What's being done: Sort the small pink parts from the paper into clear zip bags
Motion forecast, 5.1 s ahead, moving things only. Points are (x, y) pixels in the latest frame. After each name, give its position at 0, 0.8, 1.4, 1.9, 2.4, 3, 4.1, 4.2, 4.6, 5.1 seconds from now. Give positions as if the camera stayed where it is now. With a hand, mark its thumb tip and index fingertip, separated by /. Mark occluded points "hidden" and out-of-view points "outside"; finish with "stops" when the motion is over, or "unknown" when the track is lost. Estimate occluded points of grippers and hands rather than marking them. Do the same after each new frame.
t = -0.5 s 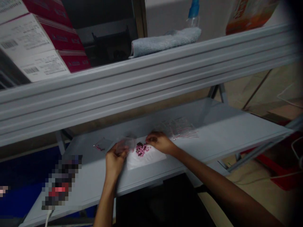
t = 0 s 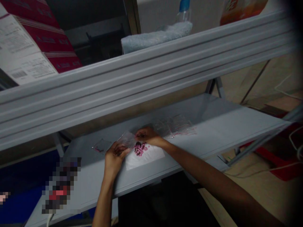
clear zip bag: (127, 140) (159, 128) (166, 127) hidden hidden hidden hidden hidden hidden hidden
clear zip bag: (101, 147) (101, 147) (103, 151) (122, 169) (141, 188) (140, 188) (141, 177) (143, 181) (134, 163) (126, 144)
left hand: (129, 150)/(125, 142) (111, 155)/(112, 146) (107, 162)/(109, 155) (111, 169)/(113, 159) (143, 192)/(146, 195) (143, 195)/(149, 192) (133, 184)/(130, 165) (139, 185)/(140, 164) (127, 170)/(123, 159) (120, 151)/(116, 145)
right hand: (135, 139)/(134, 139) (166, 127)/(162, 122) (169, 137)/(165, 129) (133, 171)/(131, 171) (137, 184)/(144, 191) (138, 189)/(147, 195) (150, 176)/(145, 183) (151, 171)/(148, 177) (139, 158)/(144, 162) (134, 145)/(133, 141)

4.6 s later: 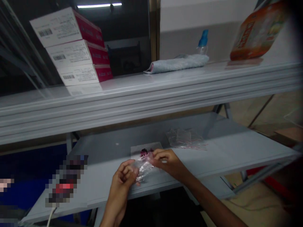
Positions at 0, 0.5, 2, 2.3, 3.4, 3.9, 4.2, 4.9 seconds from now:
clear zip bag: (144, 166) (135, 147) (137, 148) (140, 142) (178, 141) hidden hidden hidden
clear zip bag with red seal: hidden hidden hidden hidden hidden hidden (177, 142) (145, 187)
left hand: (137, 171)/(132, 161) (130, 153)/(126, 147) (138, 156)/(138, 155) (134, 158)/(135, 153) (138, 170)/(143, 165) (122, 176)/(112, 190) (122, 173)/(113, 189) (147, 190)/(147, 180)
right hand: (149, 162)/(153, 168) (142, 150)/(141, 146) (143, 149)/(144, 149) (147, 143)/(146, 143) (189, 139)/(185, 136) (169, 167)/(167, 169) (178, 155)/(174, 150) (152, 185)/(146, 184)

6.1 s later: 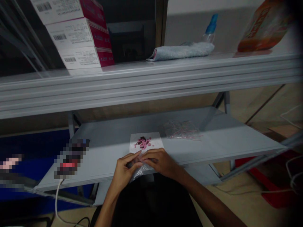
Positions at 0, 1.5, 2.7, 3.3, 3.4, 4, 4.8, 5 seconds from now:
clear zip bag with red seal: (141, 168) (136, 168) (137, 166) (138, 165) (138, 164) (137, 164) (128, 160) (127, 158)
left hand: (142, 163)/(141, 153) (137, 162)/(137, 152) (138, 160)/(137, 150) (139, 158)/(138, 150) (138, 157)/(137, 150) (137, 157)/(136, 150) (127, 151)/(123, 146) (122, 151)/(119, 147)
right hand: (144, 161)/(140, 162) (154, 139)/(148, 137) (147, 149)/(144, 150) (156, 142)/(146, 140) (155, 142)/(147, 141) (153, 141)/(150, 141) (146, 144)/(142, 144) (140, 146)/(138, 147)

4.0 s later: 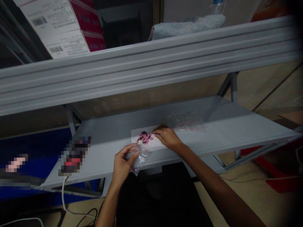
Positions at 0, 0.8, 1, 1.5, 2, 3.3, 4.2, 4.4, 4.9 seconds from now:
clear zip bag with red seal: (140, 159) (131, 155) (129, 153) (134, 157) (135, 155) (139, 161) (140, 161) (145, 161) (143, 163)
left hand: (139, 153)/(137, 145) (128, 147)/(124, 142) (123, 147)/(120, 143) (132, 149)/(130, 144) (133, 149)/(133, 144) (137, 152)/(138, 152) (137, 152)/(138, 154) (140, 154)/(140, 154) (139, 154)/(140, 154)
right hand: (155, 135)/(152, 135) (148, 138)/(143, 138) (141, 141)/(139, 142) (138, 143)/(137, 143) (141, 142)/(138, 143) (143, 153)/(142, 151) (143, 154)/(144, 156) stops

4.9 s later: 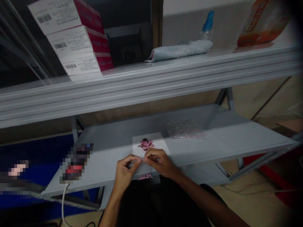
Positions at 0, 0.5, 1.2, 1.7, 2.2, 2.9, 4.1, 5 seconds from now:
clear zip bag with red seal: (144, 169) (143, 170) (140, 166) (112, 153) stops
clear zip bag with red seal: hidden hidden hidden (177, 129) (163, 142) (136, 166) (137, 166) (137, 162)
left hand: (141, 159)/(142, 161) (142, 160)/(143, 162) (131, 156)/(132, 157) (105, 153)/(100, 146) (148, 173)/(149, 159) (139, 162)/(137, 151) stops
right hand: (144, 159)/(146, 163) (144, 160)/(145, 164) (148, 156)/(149, 162) (178, 135)/(172, 129) (155, 170)/(145, 170) (147, 151)/(144, 149) (143, 156)/(141, 156) (148, 151)/(146, 152)

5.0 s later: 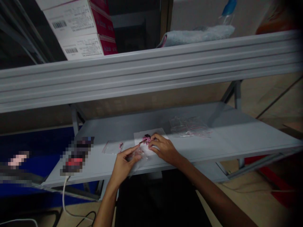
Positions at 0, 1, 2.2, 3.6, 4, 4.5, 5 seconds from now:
clear zip bag with red seal: (139, 158) (137, 158) (139, 159) (139, 165) (137, 163) stops
right hand: (150, 147)/(149, 147) (149, 147)/(147, 148) (149, 145)/(148, 143) (144, 152)/(142, 153) (164, 138)/(153, 133) (160, 137)/(155, 134) (160, 138)/(154, 133)

